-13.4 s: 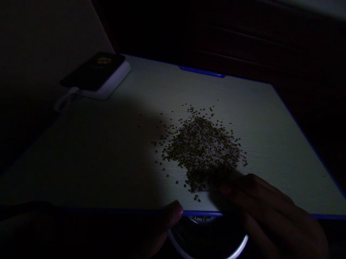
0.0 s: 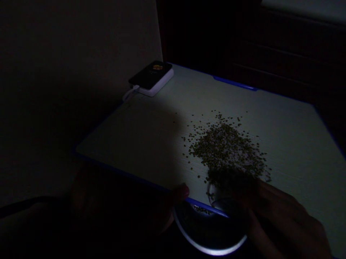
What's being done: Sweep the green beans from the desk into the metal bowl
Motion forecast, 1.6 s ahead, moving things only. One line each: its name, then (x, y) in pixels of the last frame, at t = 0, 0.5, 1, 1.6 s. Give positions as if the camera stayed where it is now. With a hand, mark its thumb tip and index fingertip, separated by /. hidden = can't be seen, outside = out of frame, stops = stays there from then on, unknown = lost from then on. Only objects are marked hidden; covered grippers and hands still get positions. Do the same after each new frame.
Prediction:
clear round plastic lid: (225, 196) (225, 196) (224, 186) (223, 193)

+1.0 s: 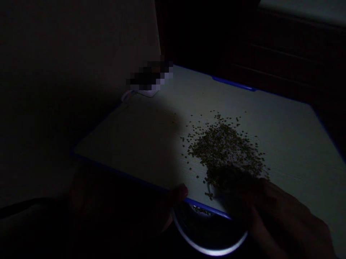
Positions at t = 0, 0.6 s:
left hand: (177, 177)/(181, 173) (184, 187)/(180, 178)

